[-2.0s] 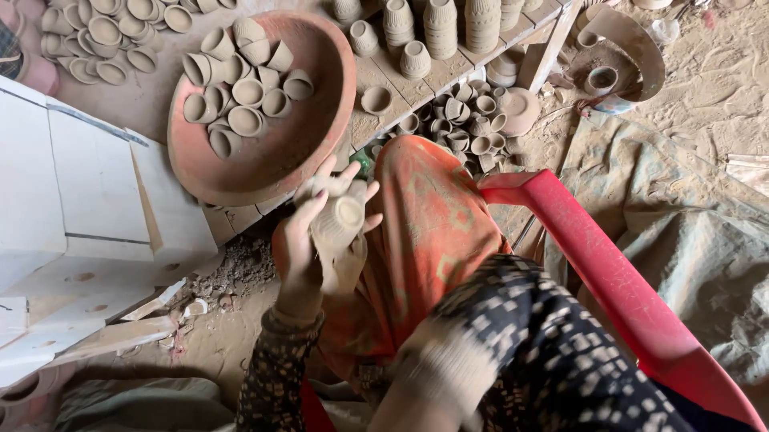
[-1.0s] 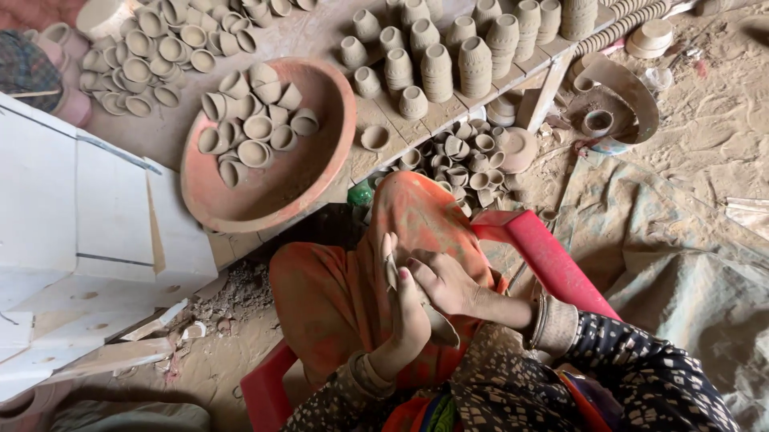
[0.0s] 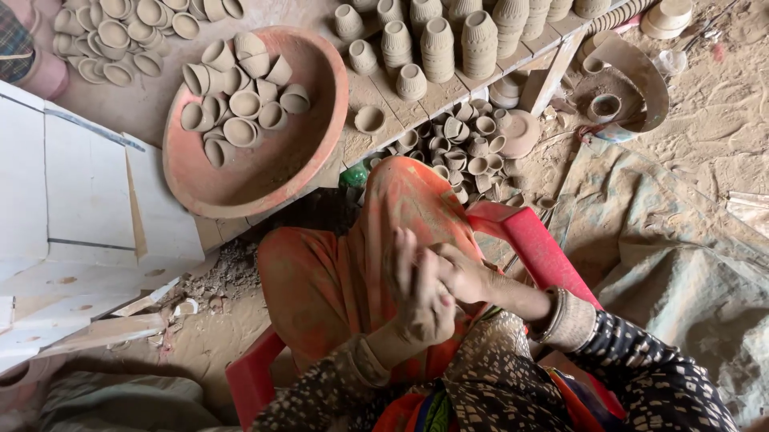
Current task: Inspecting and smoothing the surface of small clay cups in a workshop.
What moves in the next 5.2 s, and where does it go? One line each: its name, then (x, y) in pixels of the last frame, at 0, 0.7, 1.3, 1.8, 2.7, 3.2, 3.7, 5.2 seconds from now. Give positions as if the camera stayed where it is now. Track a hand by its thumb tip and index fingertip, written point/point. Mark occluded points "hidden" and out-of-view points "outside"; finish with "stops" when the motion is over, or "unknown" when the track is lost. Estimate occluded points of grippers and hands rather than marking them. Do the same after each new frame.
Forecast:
left hand: (399, 246)/(400, 210) (391, 235)/(403, 212) (399, 254)/(408, 223) (426, 288)/(404, 240) (467, 236)/(489, 221) (397, 250)/(413, 237) (442, 234)/(451, 198) (420, 268)/(411, 237)
right hand: (425, 268)/(420, 262) (417, 261)/(419, 251) (418, 260)/(422, 254) (426, 276)/(432, 289) (414, 279)/(412, 283) (418, 264)/(419, 255) (429, 282)/(425, 279) (424, 287)/(411, 272)

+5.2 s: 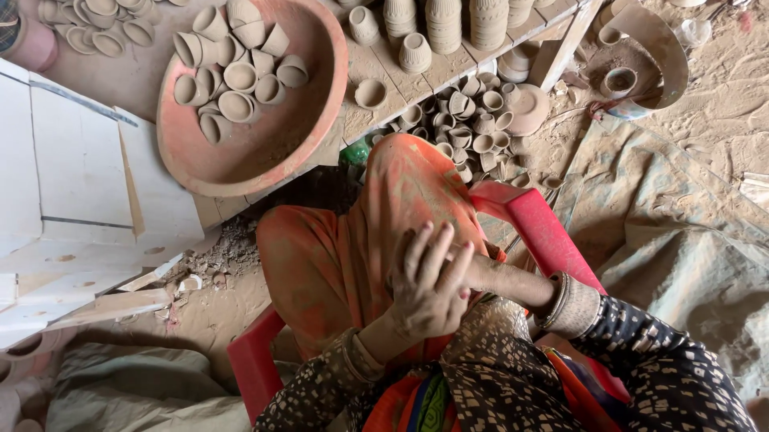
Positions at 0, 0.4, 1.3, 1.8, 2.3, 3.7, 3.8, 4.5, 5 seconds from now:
small clay cup: hidden (431, 222) (453, 217) (452, 224) (453, 200) (452, 210) (451, 207) (449, 211) (451, 238)
worn beige sanding cloth: hidden (426, 255) (420, 214) (422, 228) (449, 243) (450, 246) (454, 239) (444, 246) (428, 246)
left hand: (421, 247)/(413, 216) (394, 205)/(420, 189) (457, 243)/(456, 217) (456, 254)/(456, 232) (456, 246)/(463, 228) (454, 232)/(456, 227) (461, 239)/(460, 227) (453, 249)/(465, 234) (450, 251)/(451, 232)
right hand: (425, 266)/(412, 250) (443, 224)/(433, 223) (464, 191)/(448, 196) (450, 210)/(446, 207) (468, 189)/(447, 195) (458, 185)/(455, 202) (453, 187)/(446, 191) (456, 195)/(439, 198) (452, 203)/(437, 216)

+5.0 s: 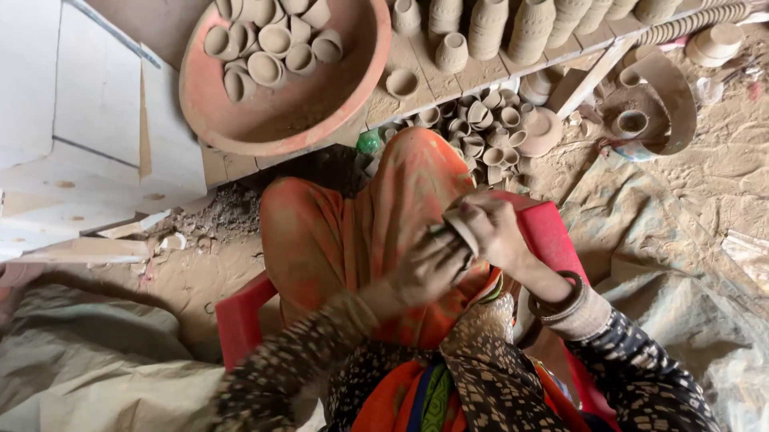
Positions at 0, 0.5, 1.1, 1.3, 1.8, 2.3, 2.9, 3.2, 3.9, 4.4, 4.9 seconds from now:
small clay cup: (463, 232) (470, 207) (481, 193) (573, 119) (450, 188) (472, 181) (517, 200) (506, 197) (511, 194) (473, 199) (510, 202)
worn beige sanding cloth: (439, 236) (459, 251) (388, 229) (356, 200) (444, 222) (406, 207) (384, 218) (381, 222) (384, 223) (397, 215) (438, 200)
left hand: (460, 245)/(464, 226) (456, 239)/(471, 223) (362, 210)/(372, 183) (359, 197)/(357, 171) (365, 192)/(391, 181) (331, 198)/(359, 183) (353, 204)/(377, 188) (355, 209)/(376, 188) (356, 210)/(376, 183) (370, 194)/(400, 175) (356, 149)/(348, 170)
right hand: (469, 197)/(451, 208) (473, 186)/(462, 187) (512, 161)/(481, 173) (521, 153)/(558, 114) (471, 208)/(477, 187) (465, 204)/(458, 186) (529, 158)/(482, 187) (524, 160)/(477, 179) (534, 169)/(476, 184) (494, 169)/(466, 176) (531, 176)/(504, 183)

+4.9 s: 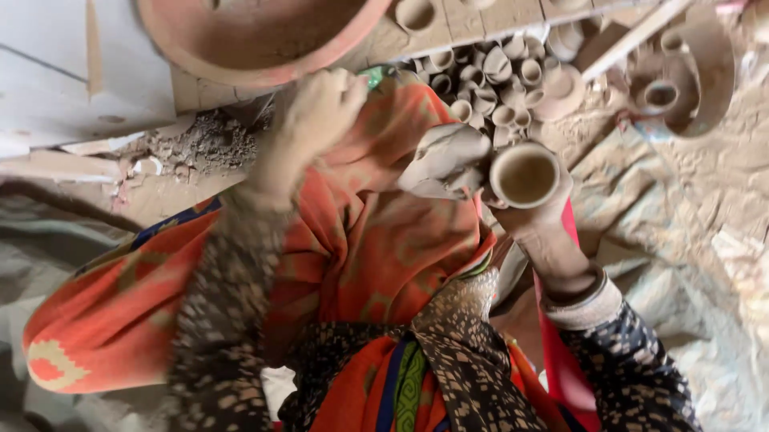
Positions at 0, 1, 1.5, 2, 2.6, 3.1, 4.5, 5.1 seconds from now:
small clay cup: (525, 175) (534, 178) (516, 179) (507, 179) (554, 154) (512, 156) (484, 161) (521, 154)
worn beige sanding cloth: (446, 162) (456, 173) (451, 173) (448, 177) (483, 144) (445, 179) (422, 117) (424, 110)
left hand: (363, 90)/(350, 114) (258, 99)/(264, 99) (293, 137)/(288, 134) (162, 88)/(167, 89) (415, 81)/(421, 73) (451, 174)/(457, 150) (456, 183)/(479, 168) (416, 144)/(452, 107)
right hand: (554, 149)/(523, 153) (567, 153)/(523, 149) (544, 146)/(502, 155) (519, 159)/(498, 156) (587, 135)/(533, 137) (554, 127)/(516, 118) (491, 143)/(477, 140) (523, 136)/(495, 134)

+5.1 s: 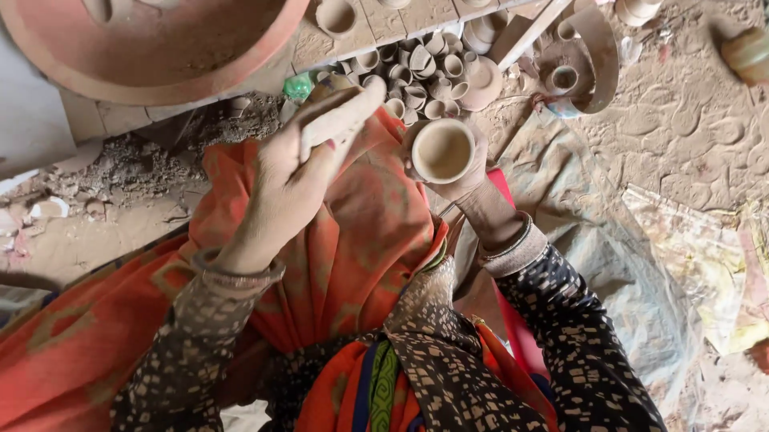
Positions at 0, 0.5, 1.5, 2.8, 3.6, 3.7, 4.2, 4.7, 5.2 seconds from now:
small clay cup: (443, 151) (447, 165) (407, 171) (406, 166) (400, 177) (395, 169) (396, 168) (400, 176) (399, 180)
worn beige sanding cloth: (341, 120) (383, 164) (346, 181) (399, 216) (381, 189) (341, 190) (325, 177) (353, 213) (333, 182)
left hand: (339, 154)/(367, 114) (372, 177)/(391, 141) (401, 205)/(405, 175) (398, 204)/(405, 176) (399, 198)/(400, 179) (397, 200)/(400, 185) (390, 207)/(397, 180) (407, 203)/(405, 184) (396, 212)/(394, 193)
right hand: (442, 135)/(418, 136) (412, 175)/(413, 161) (408, 151)/(393, 147) (423, 141)/(403, 134) (410, 143)/(392, 145) (396, 144)/(388, 149) (396, 156)/(391, 149) (411, 135)/(387, 146) (396, 164)/(387, 160)

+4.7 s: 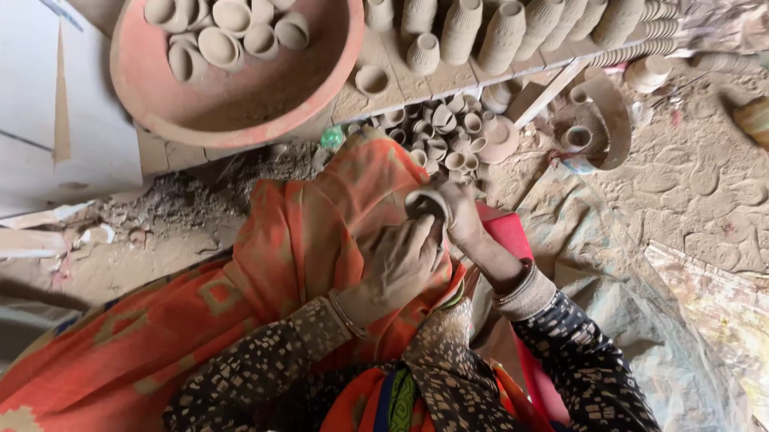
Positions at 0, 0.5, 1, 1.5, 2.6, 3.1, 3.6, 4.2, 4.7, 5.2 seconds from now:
small clay cup: (429, 210) (428, 213) (435, 216) (429, 194) (451, 186) (462, 190) (424, 209) (428, 215) (422, 214) (419, 215)
worn beige sanding cloth: (384, 240) (368, 210) (403, 237) (359, 181) (365, 178) (391, 174) (395, 196) (411, 215) (384, 210) (393, 214)
left hand: (435, 234)/(435, 217) (423, 242)/(423, 224) (441, 241)/(441, 229) (410, 227)/(419, 208) (372, 173)/(378, 154) (385, 190)/(404, 165) (428, 225)/(439, 197) (434, 230)/(435, 229) (426, 228)/(431, 227) (421, 232)/(423, 230)
right hand: (442, 174)/(419, 181) (427, 198)/(418, 195) (447, 186)/(427, 191) (426, 189)/(418, 180) (476, 154)/(431, 168) (477, 154)/(434, 167) (429, 182)/(403, 188) (436, 190)/(416, 192) (430, 184)/(413, 199) (427, 189)/(419, 202)

